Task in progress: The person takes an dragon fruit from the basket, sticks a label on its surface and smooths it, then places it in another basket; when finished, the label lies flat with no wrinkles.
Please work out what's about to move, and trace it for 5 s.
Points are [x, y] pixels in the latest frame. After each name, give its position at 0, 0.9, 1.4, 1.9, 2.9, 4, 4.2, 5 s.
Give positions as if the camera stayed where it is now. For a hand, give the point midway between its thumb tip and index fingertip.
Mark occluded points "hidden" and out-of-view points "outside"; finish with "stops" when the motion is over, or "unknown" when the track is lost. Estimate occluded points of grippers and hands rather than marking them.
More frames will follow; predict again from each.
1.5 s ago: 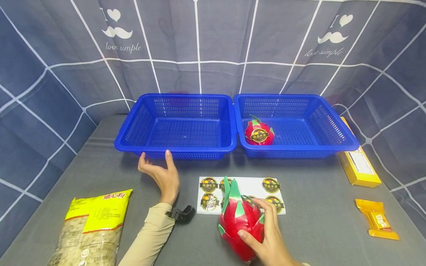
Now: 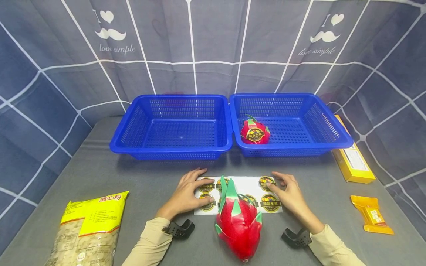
large red dragon fruit with green tips: [239, 226] [239, 226] [239, 226] [239, 226] [241, 226] [232, 198] [230, 196] [227, 193]
round black and gold label sticker: [268, 183] [266, 183] [263, 183] [264, 183] [255, 193] [252, 202] [247, 202] [241, 200]
left hand: [212, 192] [211, 192] [211, 191] [208, 170] [237, 198] [218, 178] [216, 176] [213, 175]
right hand: [270, 180] [270, 183] [268, 182] [266, 181] [258, 193] [249, 203] [244, 204] [235, 202]

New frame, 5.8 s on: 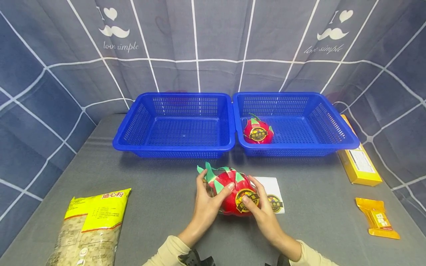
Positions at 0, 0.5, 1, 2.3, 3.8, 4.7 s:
large red dragon fruit with green tips: [233, 192] [233, 193] [234, 193] [234, 194] [236, 199] [239, 209]
round black and gold label sticker: [247, 201] [248, 203] [248, 202] [246, 202] [247, 211] [249, 231]
left hand: [217, 178] [218, 180] [218, 180] [218, 179] [223, 183] [233, 189]
right hand: [244, 188] [242, 190] [243, 188] [239, 195] [241, 192] [240, 206]

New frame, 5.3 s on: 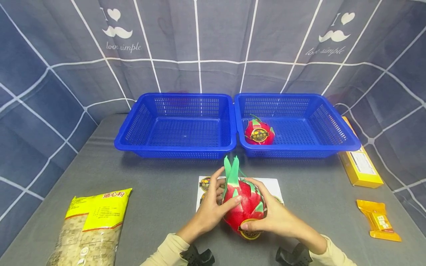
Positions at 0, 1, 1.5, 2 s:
large red dragon fruit with green tips: [243, 206] [283, 166] [297, 125] [294, 123]
round black and gold label sticker: [251, 230] [286, 189] [295, 142] [293, 133]
left hand: [231, 184] [250, 151] [253, 138] [251, 137]
right hand: [243, 202] [288, 160] [303, 115] [297, 115]

